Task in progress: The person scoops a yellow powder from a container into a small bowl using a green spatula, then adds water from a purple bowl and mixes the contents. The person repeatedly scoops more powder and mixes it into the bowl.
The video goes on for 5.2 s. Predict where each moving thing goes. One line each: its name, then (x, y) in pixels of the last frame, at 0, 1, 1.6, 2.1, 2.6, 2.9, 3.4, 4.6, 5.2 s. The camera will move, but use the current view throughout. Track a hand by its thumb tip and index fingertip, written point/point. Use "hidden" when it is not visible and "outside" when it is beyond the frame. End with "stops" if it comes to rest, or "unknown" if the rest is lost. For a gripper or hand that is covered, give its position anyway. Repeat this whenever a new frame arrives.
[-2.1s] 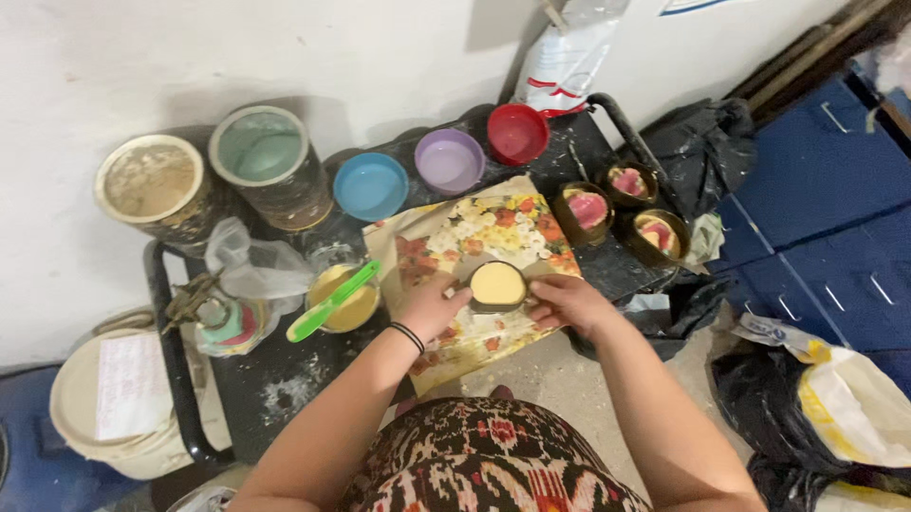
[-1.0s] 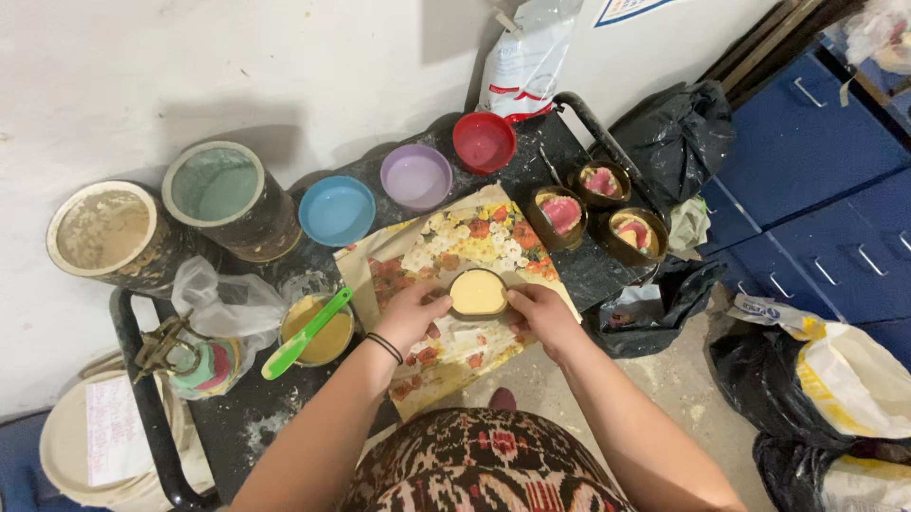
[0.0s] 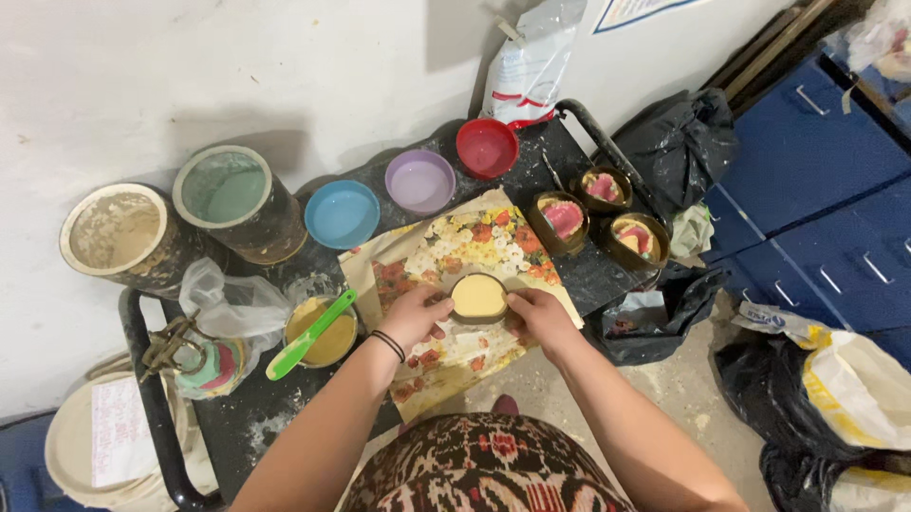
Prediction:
brass flask filled with yellow plaster: (478, 297) (477, 299) (476, 300) (462, 312) stops
left hand: (453, 300)/(440, 293) (453, 300)/(443, 296) (436, 311)/(415, 293) (346, 335)/(303, 284) (356, 344)/(321, 279) stops
right hand: (509, 297)/(509, 297) (510, 294)/(507, 296) (494, 287)/(508, 308) (409, 287)/(425, 297) (388, 343)/(364, 337) (375, 351)/(347, 330) (469, 350)/(438, 326) (385, 365)/(355, 345) (369, 362)/(338, 336)

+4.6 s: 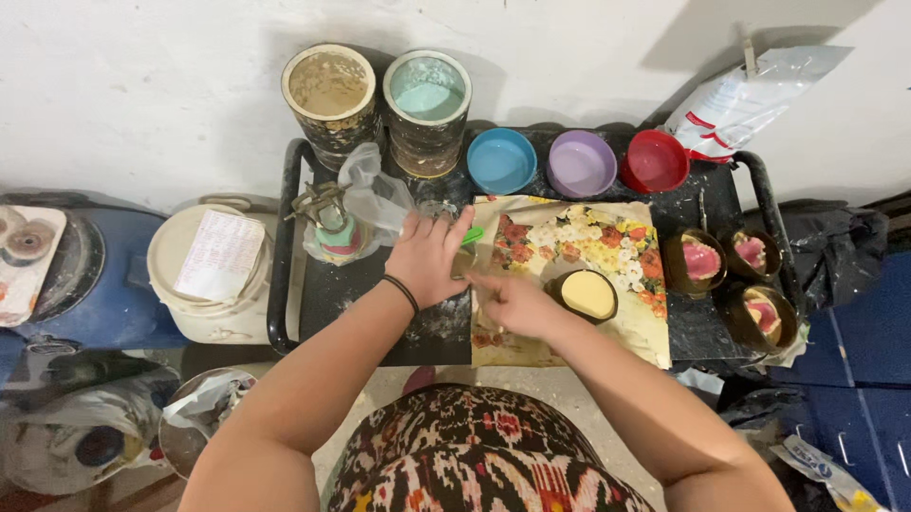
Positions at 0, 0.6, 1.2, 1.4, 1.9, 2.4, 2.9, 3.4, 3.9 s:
left hand: (466, 283)/(467, 208) (462, 282)/(467, 209) (460, 283)/(464, 208) (464, 278)/(466, 206) (536, 293)/(536, 225) (565, 287)/(549, 273) (567, 286)/(557, 282) stops
right hand: (487, 308)/(465, 279) (484, 298)/(462, 263) (482, 303)/(471, 304) (495, 317)/(485, 313) (644, 299)/(634, 272) (612, 309)/(609, 309) (611, 312)/(608, 312) stops

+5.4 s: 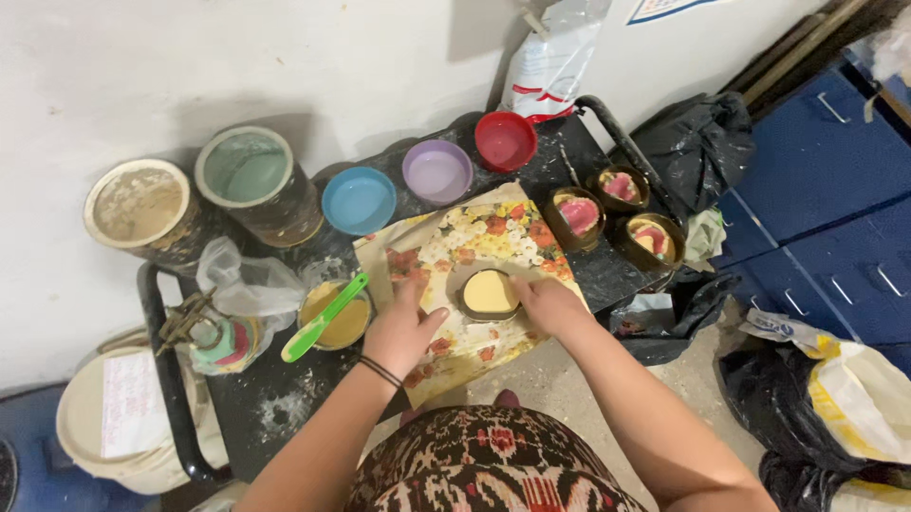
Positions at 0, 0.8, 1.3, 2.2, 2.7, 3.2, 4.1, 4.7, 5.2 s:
brass flask filled with yellow plaster: (490, 294) (489, 294) (489, 294) (489, 294) (489, 294) (489, 294) (489, 294) (481, 298) (542, 311)
left hand: (448, 312)/(427, 287) (372, 343)/(339, 266) (370, 335)/(345, 263) (370, 331)/(347, 264) (376, 328)/(342, 262) (370, 332)/(347, 263) (386, 345)/(347, 274) (446, 391)/(415, 324) (469, 402)/(462, 337)
right hand: (506, 280)/(520, 303) (386, 329)/(380, 329) (399, 336)/(377, 317) (532, 309)/(520, 282) (392, 356)/(362, 325) (402, 376)/(372, 331) (491, 317)/(494, 230) (490, 329)/(463, 262) (539, 345)/(531, 272)

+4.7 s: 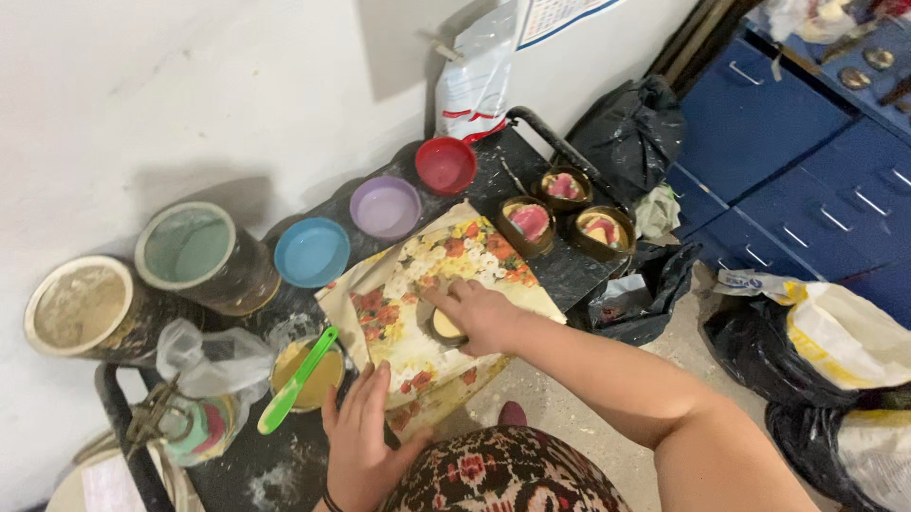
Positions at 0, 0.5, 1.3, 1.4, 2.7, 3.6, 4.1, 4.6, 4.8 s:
brass flask filled with yellow plaster: (448, 324) (507, 327) (735, 265) (749, 254) (730, 121) (724, 104) hidden hidden hidden
left hand: (429, 427)/(386, 367) (456, 432)/(436, 369) (623, 369)/(603, 328) (643, 360)/(613, 327) unknown
right hand: (464, 353)/(424, 293) (511, 361)/(489, 291) (734, 299)/(717, 235) (747, 286)/(727, 227) (719, 148)/(721, 100) (706, 237)/(698, 200) (640, 318)/(612, 288) (618, 255)/(605, 252) (614, 218)/(600, 212)

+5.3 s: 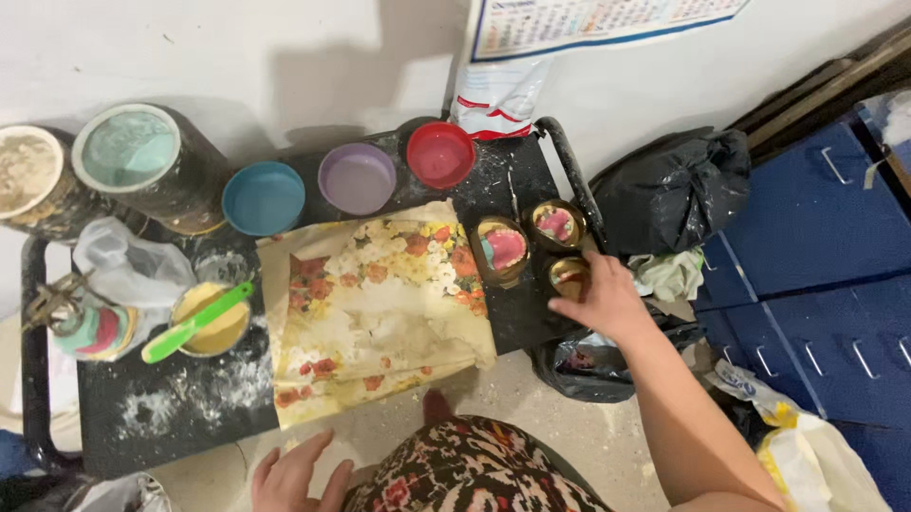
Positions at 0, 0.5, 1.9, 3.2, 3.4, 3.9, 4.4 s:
brass flask with pink wax denture: (572, 279) (462, 315) (363, 330) stops
small clear bowl of yellow mixture: (211, 319) (211, 319) (200, 333) (129, 377) stops
green spatula: (198, 321) (198, 321) (258, 298) (316, 359) (260, 355) (42, 421) (133, 417)
cylindrical container of yellow powder: (36, 185) (36, 185) (36, 185) outside outside (21, 448) (54, 437)
left hand: (346, 460)/(331, 434) (279, 430)/(281, 397) (129, 335)/(196, 316) outside outside outside (69, 502)/(40, 469)
right hand: (551, 305)/(587, 251) (494, 349)/(521, 283) (241, 330)/(236, 325) (312, 420)/(303, 423) (278, 411)/(287, 387) (73, 442)/(52, 430) (129, 412)/(145, 398)

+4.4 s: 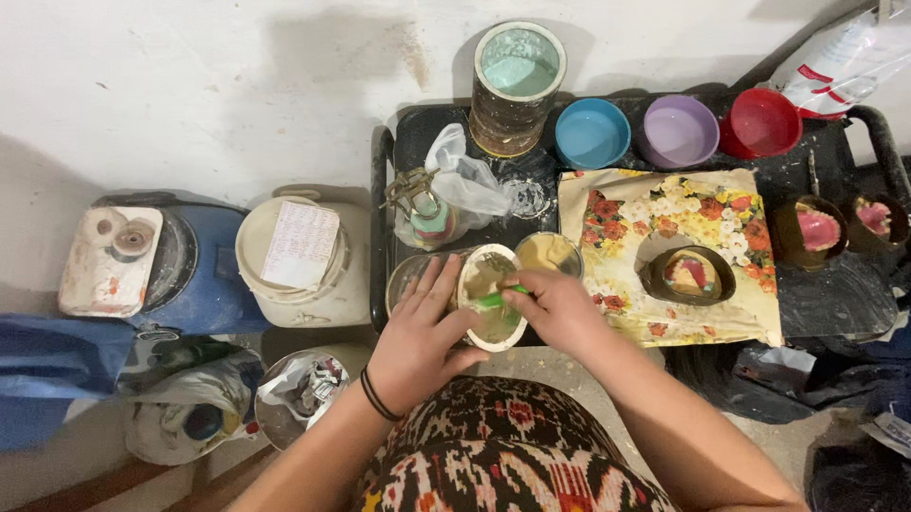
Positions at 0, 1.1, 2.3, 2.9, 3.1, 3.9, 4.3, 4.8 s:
green spatula: (492, 300) (598, 268) (506, 311) (536, 288) (600, 266) (489, 295) (509, 312) (533, 293)
left hand: (492, 353)/(475, 319) (490, 339)/(474, 303) (506, 355)/(488, 321) (505, 343)/(484, 310) (494, 340)/(474, 305) (510, 356)/(489, 326) (509, 350)/(485, 318) (507, 344)/(484, 310)
right hand: (502, 294)/(505, 286) (646, 262)/(639, 265) (526, 297)/(521, 304) (579, 273)/(573, 275) (643, 258)/(637, 258) (502, 304)/(498, 292) (531, 299)/(525, 298) (575, 282)/(568, 279)

